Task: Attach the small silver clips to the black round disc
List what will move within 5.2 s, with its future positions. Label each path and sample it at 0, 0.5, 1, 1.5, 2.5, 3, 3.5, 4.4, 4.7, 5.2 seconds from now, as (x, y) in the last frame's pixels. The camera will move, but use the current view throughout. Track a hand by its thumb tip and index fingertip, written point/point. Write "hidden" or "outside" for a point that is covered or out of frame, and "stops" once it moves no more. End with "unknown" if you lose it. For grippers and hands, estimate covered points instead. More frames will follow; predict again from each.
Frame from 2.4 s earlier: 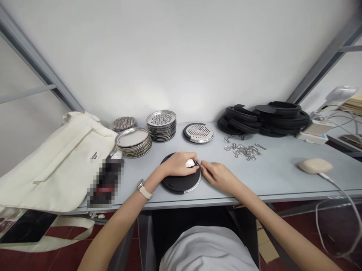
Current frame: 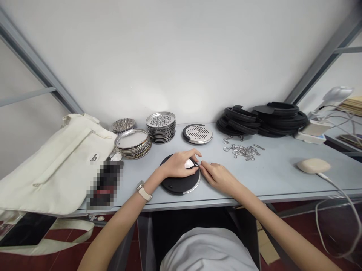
left hand: (196, 169)/(202, 157) (197, 168)/(199, 162) stops

